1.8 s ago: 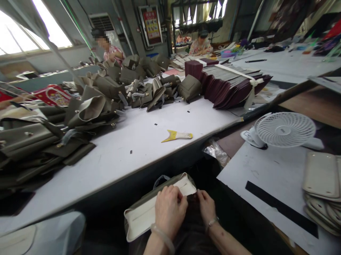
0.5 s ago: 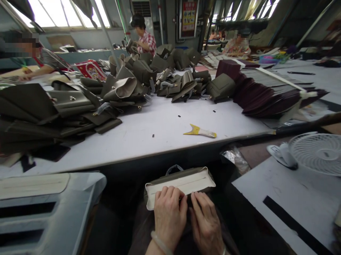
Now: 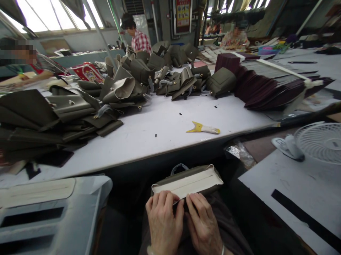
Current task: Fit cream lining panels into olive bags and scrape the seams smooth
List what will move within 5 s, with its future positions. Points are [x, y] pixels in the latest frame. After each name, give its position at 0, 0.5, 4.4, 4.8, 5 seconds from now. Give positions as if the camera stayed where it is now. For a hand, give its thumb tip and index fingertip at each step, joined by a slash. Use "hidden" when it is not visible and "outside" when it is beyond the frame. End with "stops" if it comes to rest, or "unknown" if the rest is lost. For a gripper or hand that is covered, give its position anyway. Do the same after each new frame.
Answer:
olive bag with cream lining panel: [186, 185] [186, 187] [187, 177] [192, 176] [195, 176]
left hand: [179, 201]/[179, 204] [167, 203]/[155, 190] [235, 159]/[221, 178] [228, 130]/[237, 135] [254, 126]/[260, 129]
right hand: [192, 215]/[188, 199] [182, 219]/[174, 203] unknown

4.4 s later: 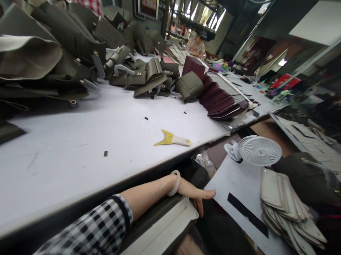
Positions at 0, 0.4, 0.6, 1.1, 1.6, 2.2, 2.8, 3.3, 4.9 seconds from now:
olive bag with cream lining panel: [159, 231] [166, 225] [169, 222] [176, 216] [165, 236] [165, 230] [168, 229] [167, 224] [171, 240]
yellow forked scraper: [172, 140] [172, 140] [172, 140] [190, 148] [212, 241] [204, 234] [200, 233] [196, 232] hidden
left hand: [215, 190]/[202, 220] [206, 153]/[212, 155] [232, 151]/[233, 151] [202, 224]/[204, 216] [198, 223]/[206, 208] [198, 220]/[205, 199] [197, 218]/[205, 196] [196, 213]/[206, 190] [189, 200]/[189, 195]

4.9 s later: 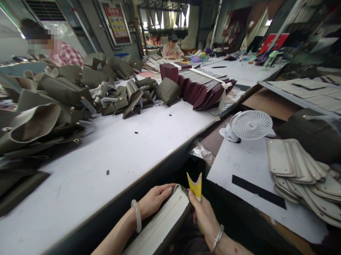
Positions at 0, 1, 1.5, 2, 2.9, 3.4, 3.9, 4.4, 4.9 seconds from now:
olive bag with cream lining panel: [163, 224] [166, 221] [169, 216] [162, 233] [165, 216] [165, 217] [166, 217] [167, 217] [163, 226]
yellow forked scraper: hidden [177, 180] [172, 180] [175, 182] [184, 179] [184, 179] [186, 181] [187, 184] [190, 191]
left hand: [173, 188]/[179, 185] [174, 187]/[181, 187] [175, 187]/[181, 188] [174, 189]/[179, 190] [172, 188]/[170, 171] [172, 187]/[176, 175] [172, 187]/[178, 176] [173, 188]/[179, 176] [176, 191]/[181, 181]

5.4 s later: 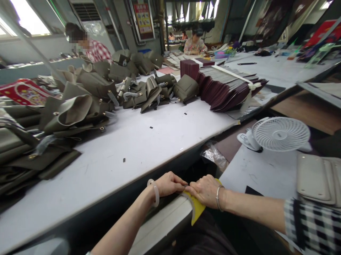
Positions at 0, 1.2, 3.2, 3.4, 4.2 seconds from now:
olive bag with cream lining panel: [163, 223] [166, 223] hidden [149, 231] [140, 241]
yellow forked scraper: [198, 203] [187, 185] [115, 234] [114, 233] [119, 231]
right hand: [186, 186]/[195, 191] [184, 187]/[180, 176] outside/[111, 233] outside/[108, 235] outside/[111, 234]

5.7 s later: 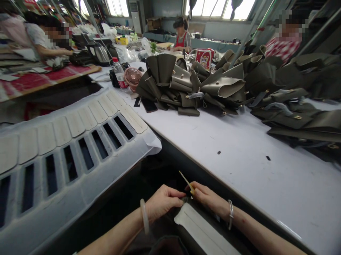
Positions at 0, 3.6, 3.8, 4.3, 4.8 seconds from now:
olive bag with cream lining panel: [205, 232] [223, 251] [225, 253] [227, 253] outside
yellow forked scraper: [190, 188] [175, 242] [177, 244] [184, 242] [190, 238]
right hand: [193, 190]/[190, 195] [176, 225]/[161, 221] [178, 225]/[158, 238] [181, 223]/[164, 232] [182, 222]/[165, 246]

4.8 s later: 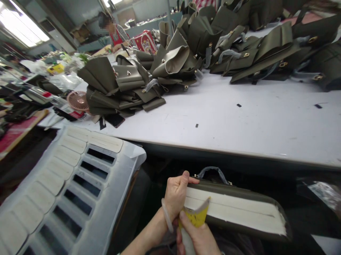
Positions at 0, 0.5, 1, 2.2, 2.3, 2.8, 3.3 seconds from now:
olive bag with cream lining panel: [234, 211] [236, 218] [230, 214] [234, 210] [235, 207] [233, 213] [231, 209]
yellow forked scraper: [194, 220] [195, 229] [298, 192] [275, 136] [274, 135] [281, 138] [298, 139]
left hand: [187, 172]/[197, 182] [185, 175]/[194, 174] [183, 217]/[183, 182] [183, 209]/[180, 184] [184, 206]/[180, 183] [182, 204]/[180, 183] [181, 198]/[181, 183]
right hand: [181, 211]/[178, 240] [188, 216]/[178, 234] [275, 181]/[265, 175] [262, 136]/[279, 128] [262, 134]/[273, 127] [264, 135]/[272, 122] [305, 201]/[282, 190]

